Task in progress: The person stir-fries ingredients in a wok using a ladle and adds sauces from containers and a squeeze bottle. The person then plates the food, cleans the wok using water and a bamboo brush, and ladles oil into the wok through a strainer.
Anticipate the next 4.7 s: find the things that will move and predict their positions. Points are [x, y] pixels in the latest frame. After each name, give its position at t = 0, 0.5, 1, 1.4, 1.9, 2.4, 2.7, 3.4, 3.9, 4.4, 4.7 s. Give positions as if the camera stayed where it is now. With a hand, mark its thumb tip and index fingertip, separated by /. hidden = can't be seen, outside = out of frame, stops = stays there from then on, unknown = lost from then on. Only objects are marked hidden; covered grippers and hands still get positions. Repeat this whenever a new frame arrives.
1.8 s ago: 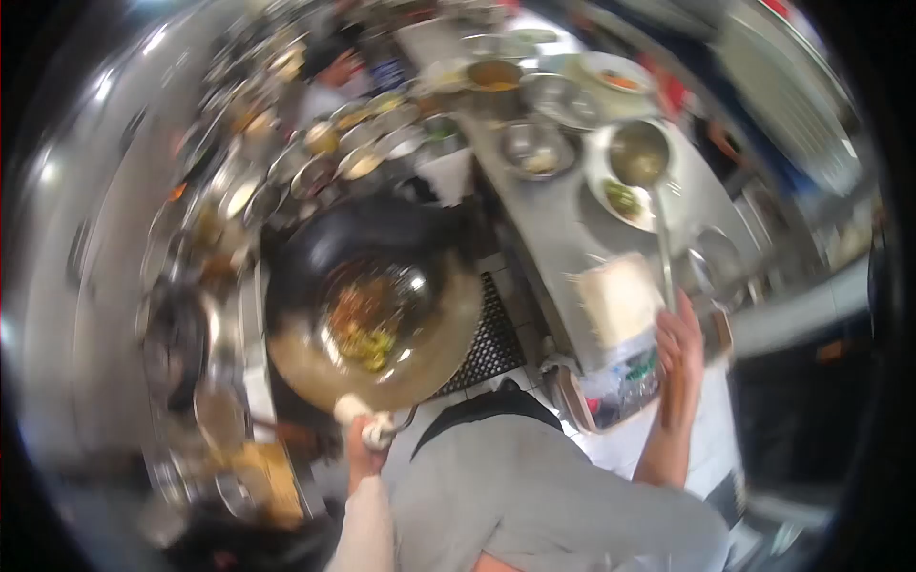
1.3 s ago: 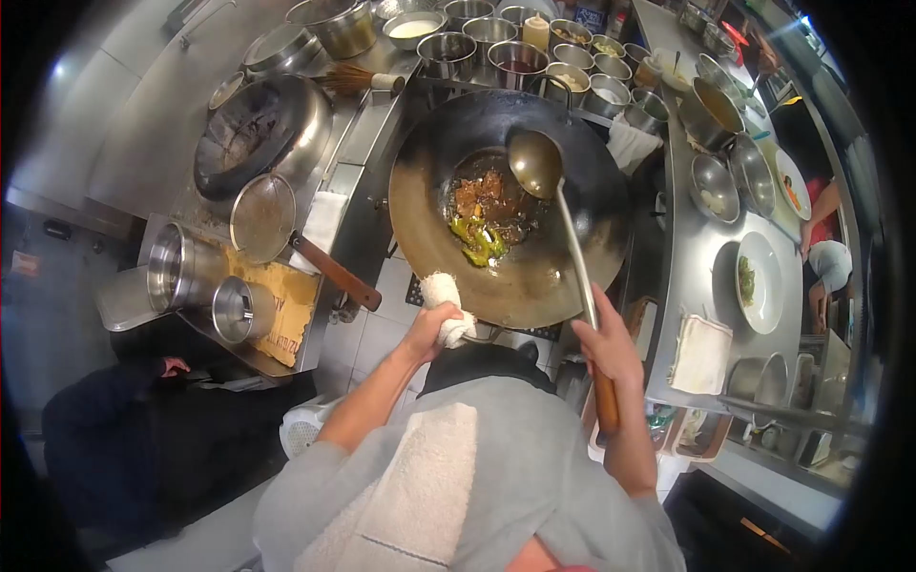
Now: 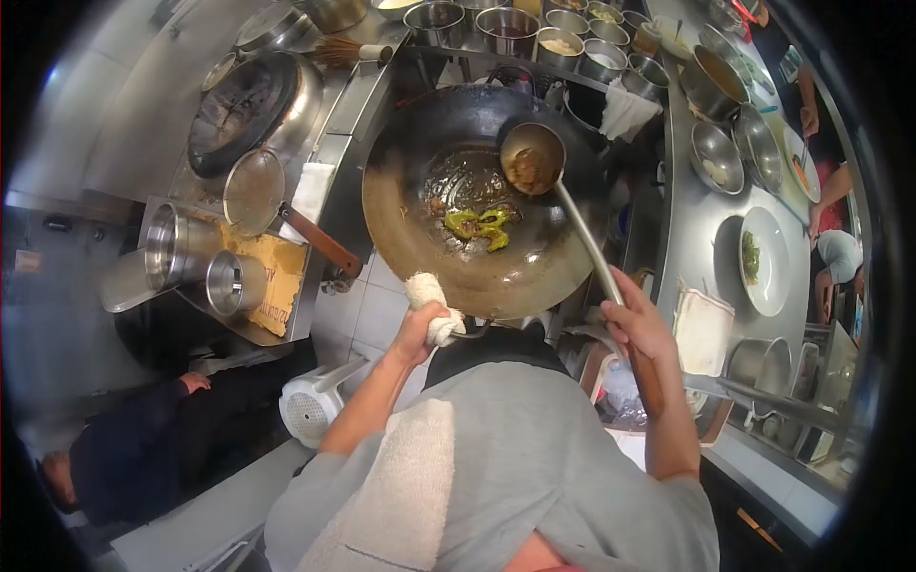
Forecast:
large black wok: [484, 203] [492, 212] [480, 200] [498, 209] [561, 212] [613, 210] [573, 199] [525, 202] [513, 206] stops
long steel ladle with wooden grip: [532, 159] [437, 210] [532, 183] [452, 207] [612, 177] [803, 265] [795, 266] [796, 268] stops
small white cloth: [432, 305] [459, 287] [444, 302] [467, 283] [463, 307] [490, 288] [465, 288] [438, 301] [426, 302] stops
left hand: [445, 308]/[453, 302] [470, 290]/[475, 292] [458, 304]/[460, 296] [478, 283]/[485, 285] [473, 311]/[479, 312] [493, 293]/[497, 298] [470, 289]/[475, 294] [442, 297]/[447, 300] [432, 298]/[441, 301] stops
right hand: [603, 308]/[604, 269] [548, 321]/[531, 299] [601, 327]/[603, 289] [556, 325]/[539, 300] [659, 380]/[647, 340] [735, 382]/[752, 366] [728, 365]/[745, 352] [734, 375]/[748, 360] [735, 368]/[752, 358] [731, 380]/[754, 367] [729, 375]/[752, 364]

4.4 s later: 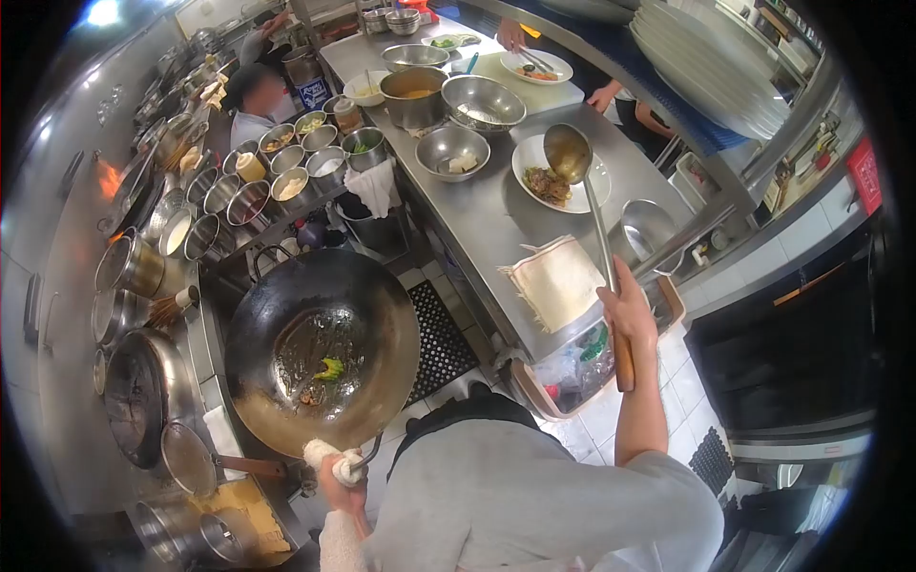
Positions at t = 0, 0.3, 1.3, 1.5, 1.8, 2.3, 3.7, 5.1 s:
large black wok: [322, 353] [329, 354] [323, 342] [332, 354] [318, 359] [318, 365] [315, 360] [212, 377]
long steel ladle with wooden grip: [567, 153] [566, 148] [265, 390] [270, 383] [282, 336] [291, 348] [313, 328] [555, 155]
small white cloth: [331, 459] [335, 459] [337, 420] [335, 441] [334, 449] [326, 445] [323, 448] [227, 473]
left hand: [334, 455]/[341, 451] [336, 454]/[344, 450] [341, 414]/[344, 410] [343, 437]/[347, 431] [342, 444]/[342, 438] [332, 439]/[336, 436] [331, 442]/[335, 437] [219, 465]/[229, 458]
right hand: [600, 290]/[614, 256] [596, 289]/[610, 257] [383, 408]/[368, 401] [392, 392]/[376, 384] [394, 382]/[377, 355] [409, 374]/[392, 356] [431, 371]/[412, 347] [574, 294]/[592, 259]

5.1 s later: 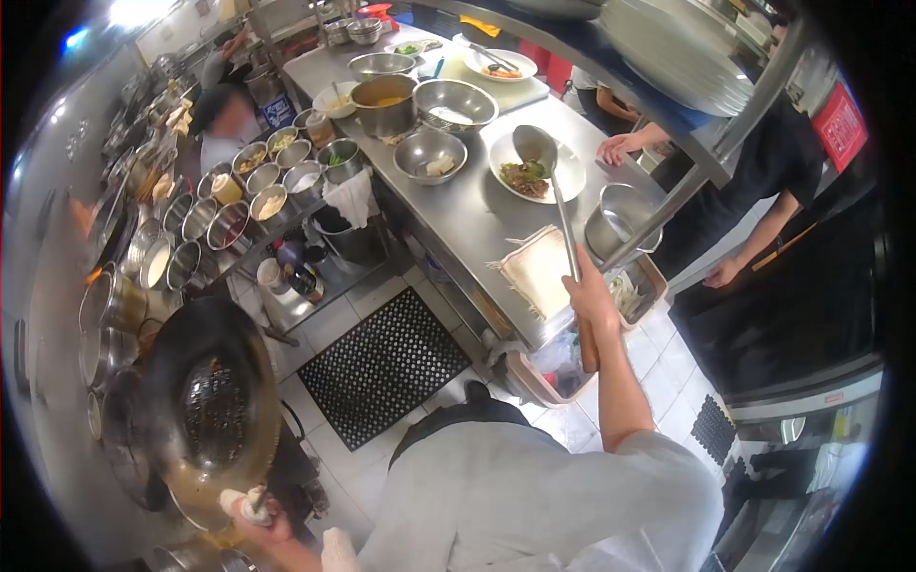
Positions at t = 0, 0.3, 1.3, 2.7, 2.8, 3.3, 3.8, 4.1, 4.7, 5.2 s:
large black wok: [212, 408] [158, 440] [131, 439] stops
long steel ladle with wooden grip: [535, 149] [531, 147] [127, 272] [66, 426] [68, 427] [70, 420] [82, 401] [79, 405] [50, 387] [76, 403]
small white cloth: [245, 505] [206, 522] [138, 439] hidden hidden hidden hidden [263, 529] stops
left hand: [236, 497]/[244, 489] [192, 514]/[201, 503] [129, 437]/[129, 429] [106, 431]/[109, 441] [103, 429]/[106, 439] [83, 450]/[87, 447] unknown
right hand: [567, 279]/[580, 244] [560, 271]/[574, 238] [231, 259]/[215, 273] [112, 354]/[102, 363] [115, 350]/[103, 361] [118, 349]/[108, 358] [133, 365]/[121, 360] [129, 366]/[117, 362] [81, 366]/[81, 368] [91, 387]/[94, 386]

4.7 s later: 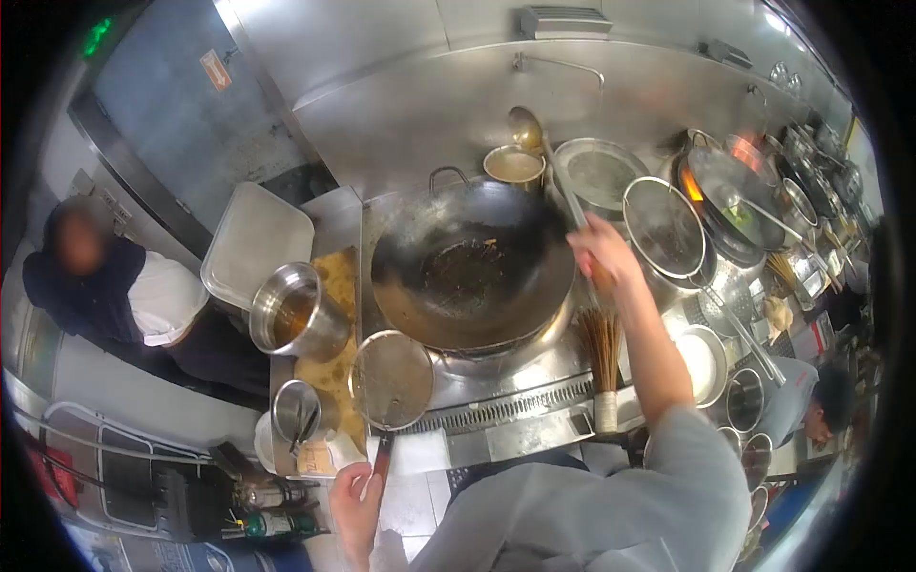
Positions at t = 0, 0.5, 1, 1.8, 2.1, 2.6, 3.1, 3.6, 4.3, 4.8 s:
long steel ladle with wooden grip: [525, 130] [518, 159] [593, 162] [573, 179] [525, 204] [518, 266] [583, 164] [599, 177] [520, 248] [465, 287]
left hand: [372, 481]/[365, 474] [389, 519]/[376, 514] [390, 522]/[371, 521] [409, 478]/[401, 475] [475, 408]/[470, 393] [497, 369]/[490, 357] [499, 363]/[495, 360] [506, 358]/[490, 367] [493, 357]/[481, 363] [446, 385]/[481, 368]
right hand: [571, 233]/[569, 222] [545, 199]/[548, 204] [590, 224]/[595, 231] [619, 192]/[621, 200] [642, 270]/[613, 273] [564, 433]/[573, 400] [593, 280]/[599, 263] [614, 195]/[617, 201] [621, 362]/[599, 351] [561, 373]/[535, 379]

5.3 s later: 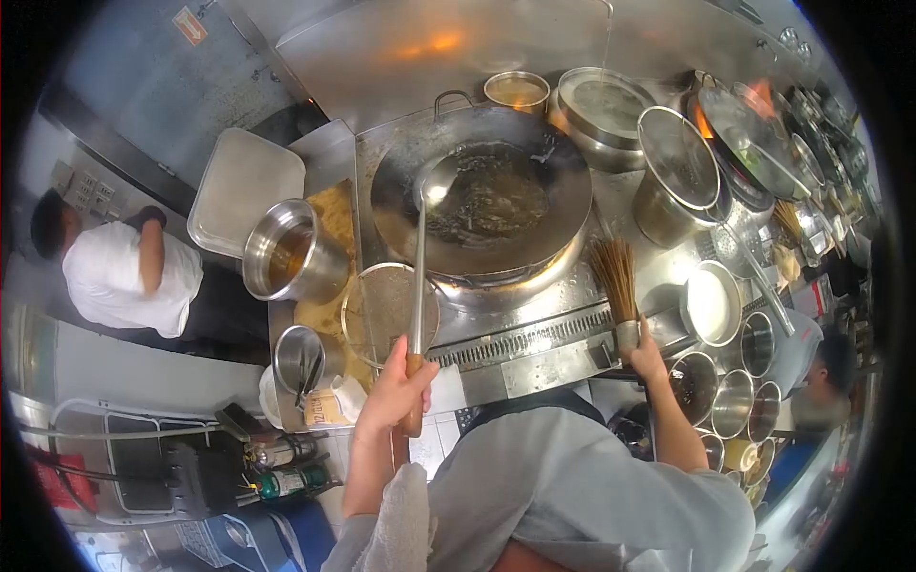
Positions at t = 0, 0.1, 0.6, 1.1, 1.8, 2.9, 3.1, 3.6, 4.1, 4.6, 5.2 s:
long steel ladle with wooden grip: [437, 180] [450, 190] [461, 231] [435, 228] [447, 200] [404, 157] [396, 142] [273, 205] [280, 194] [327, 241] [324, 201]
bamboo wok brush: [618, 290] [627, 293] [482, 201] [475, 201] [544, 103] [552, 125] [494, 151] [483, 213] [533, 189] [520, 195] [566, 184]
left hand: [438, 363]/[431, 342] [440, 355]/[444, 336] [421, 346]/[453, 332] [403, 336]/[430, 323] [382, 371]/[381, 351] [395, 364]/[383, 362] [394, 361]/[380, 362] [281, 357]/[271, 353] [277, 339]/[265, 331] [391, 458]/[384, 461] [404, 449]/[394, 445]
right hand: [627, 347]/[643, 317] [647, 342]/[650, 318] [545, 223]/[527, 180] [516, 207]/[499, 182] [593, 135]/[586, 105] [607, 182]/[601, 138] [561, 191]/[552, 147] [515, 205]/[502, 187] [563, 195]/[558, 176] [555, 200]/[542, 177] [623, 218]/[613, 184]

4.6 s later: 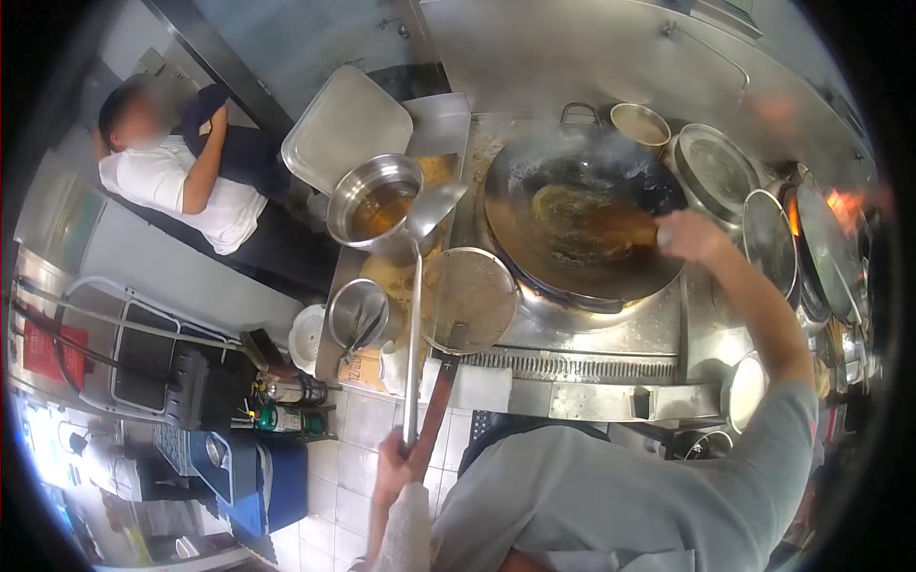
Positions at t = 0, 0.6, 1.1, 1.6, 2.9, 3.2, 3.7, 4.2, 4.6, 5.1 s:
long steel ladle with wooden grip: [435, 209] [452, 168] [584, 146] [630, 156] [474, 302] stops
bamboo wok brush: [624, 229] [674, 236] [668, 345] stops
mesh strainer with wooden handle: [468, 300] [468, 300] [468, 300] [468, 300] [386, 203] [427, 230] [756, 195] [701, 163] [768, 259] [784, 243]
mesh strainer with metal handle: [769, 243] [769, 243] [769, 243] [769, 243] [769, 243] [769, 243] [769, 243] [769, 243] [803, 152] [636, 77]
left hand: [423, 440]/[415, 441] [446, 438]/[437, 431] [516, 439]/[519, 426] [579, 471]/[579, 465] [381, 477]/[385, 463] [399, 504]/[414, 493] [664, 493]/[673, 475] [692, 422]/[690, 407] [759, 413]/[752, 409] [716, 435]/[723, 425]
right hand: [659, 247]/[653, 221] [718, 289]/[718, 254] [674, 400]/[686, 380] [597, 425]/[597, 407] [455, 434]/[472, 425] [441, 417]/[448, 413] [758, 421]/[754, 407] [800, 408]/[794, 402] [839, 377]/[838, 363] [751, 247]/[744, 241]

